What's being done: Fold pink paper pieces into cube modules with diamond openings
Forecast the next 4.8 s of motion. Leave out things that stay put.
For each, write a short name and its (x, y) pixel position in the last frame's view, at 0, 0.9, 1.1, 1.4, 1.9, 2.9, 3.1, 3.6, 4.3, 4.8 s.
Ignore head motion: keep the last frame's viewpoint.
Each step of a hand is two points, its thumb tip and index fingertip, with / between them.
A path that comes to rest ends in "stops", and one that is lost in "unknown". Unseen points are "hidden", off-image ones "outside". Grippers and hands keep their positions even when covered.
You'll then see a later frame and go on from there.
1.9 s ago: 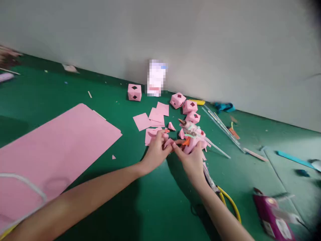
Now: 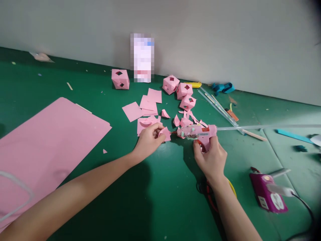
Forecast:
pink hot glue gun: (200, 133) (202, 133) (200, 133) (200, 133) (200, 133) (198, 133) (199, 133) (199, 133) (207, 130) (239, 131)
right hand: (197, 141)/(202, 143) (198, 141)/(202, 141) (197, 141)/(201, 143) (198, 141)/(202, 143) (196, 141)/(201, 142) (195, 141)/(200, 141) (195, 141)/(200, 140) (195, 141)/(201, 142) (198, 138)/(207, 134) (228, 136)/(238, 137)

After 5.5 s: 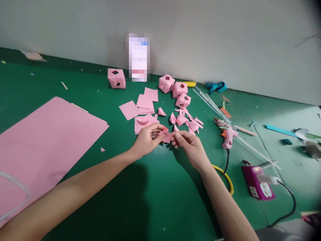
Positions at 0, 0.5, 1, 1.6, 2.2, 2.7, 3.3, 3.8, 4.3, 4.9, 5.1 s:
left hand: (167, 135)/(165, 132) (166, 137)/(167, 133) (165, 138)/(168, 135) (168, 140)/(169, 135) (168, 139)/(168, 135) (172, 143)/(171, 136) (168, 136)/(167, 131) (166, 134)/(163, 132) (167, 136)/(165, 133) (171, 142)/(169, 128) (164, 135)/(163, 124)
right hand: (174, 134)/(170, 136) (168, 140)/(168, 139) (168, 140)/(169, 144) (168, 141)/(171, 145) (168, 138)/(168, 143) (171, 140)/(176, 146) (171, 136)/(170, 144) (176, 135)/(173, 139) (173, 137)/(173, 145) (174, 138)/(173, 148) (167, 142)/(166, 147)

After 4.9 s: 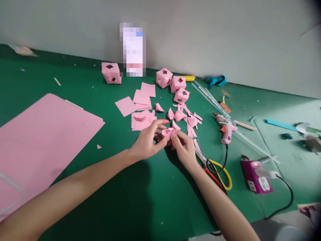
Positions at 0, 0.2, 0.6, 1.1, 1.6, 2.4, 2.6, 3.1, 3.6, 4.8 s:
pink hot glue gun: (227, 127) (227, 127) (227, 127) (227, 127) (227, 127) (227, 127) (227, 127) (227, 127) (227, 126) (193, 127)
small folded pink paper piece: (168, 133) (164, 131) (163, 133) (165, 132) (165, 134) (164, 134) (165, 133) (162, 130) stops
left hand: (169, 138)/(167, 124) (162, 131)/(160, 120) (164, 134)/(164, 124) (165, 130)/(161, 122) (164, 130)/(162, 122) (164, 130)/(161, 123) (165, 130)/(161, 123) (163, 128)/(157, 120) (161, 127)/(156, 120) (159, 127)/(156, 120)
right hand: (171, 134)/(171, 144) (164, 138)/(164, 143) (168, 136)/(165, 131) (166, 134)/(166, 135) (168, 132)/(165, 133) (167, 131)/(166, 135) (167, 131)/(168, 137) (173, 128)/(170, 130) (218, 130)/(228, 135) (191, 136)/(198, 141)

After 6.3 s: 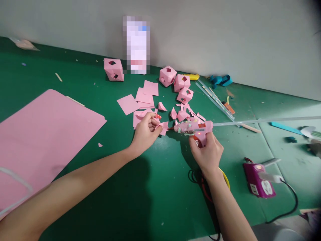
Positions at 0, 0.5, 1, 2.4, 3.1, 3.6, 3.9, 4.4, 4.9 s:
pink hot glue gun: (197, 128) (198, 127) (199, 127) (198, 129) (234, 125) (233, 133) stops
small folded pink paper piece: (163, 128) (164, 128) (165, 129) (164, 128) (165, 129) (166, 131) (168, 136) (169, 138) (170, 140)
left hand: (162, 127)/(157, 120) (163, 127)/(159, 120) (164, 128)/(160, 121) (162, 127)/(159, 119) (164, 129)/(160, 120) (166, 130)/(161, 122) (168, 135)/(166, 124) (169, 137)/(166, 127) (168, 140)/(169, 131)
right hand: (193, 136)/(198, 140) (193, 136)/(198, 139) (193, 136)/(199, 139) (193, 137)/(201, 140) (224, 130)/(231, 133) unknown

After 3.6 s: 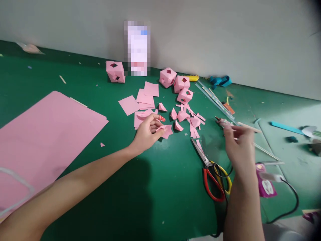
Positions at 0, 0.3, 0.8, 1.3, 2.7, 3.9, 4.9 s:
small folded pink paper piece: (167, 131) (168, 136) (169, 138) (170, 139) (174, 136) (174, 135) (175, 138)
left hand: (166, 130)/(161, 122) (168, 135)/(166, 124) (169, 136)/(167, 127) (168, 140)/(169, 131) (172, 135)/(169, 128) (173, 135)/(169, 128) (174, 138)/(170, 129)

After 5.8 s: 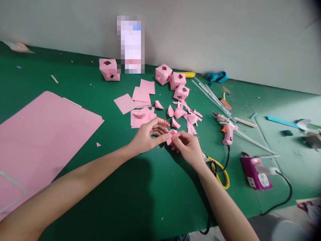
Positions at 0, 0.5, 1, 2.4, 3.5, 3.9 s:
small folded pink paper piece: (172, 137) (172, 137) (172, 136) (170, 135) (166, 135) (166, 132)
right hand: (170, 136)/(171, 142) (171, 135)/(173, 143) (170, 133)/(174, 143) (172, 137)/(170, 138) (169, 137)/(167, 137) (187, 133)/(183, 135)

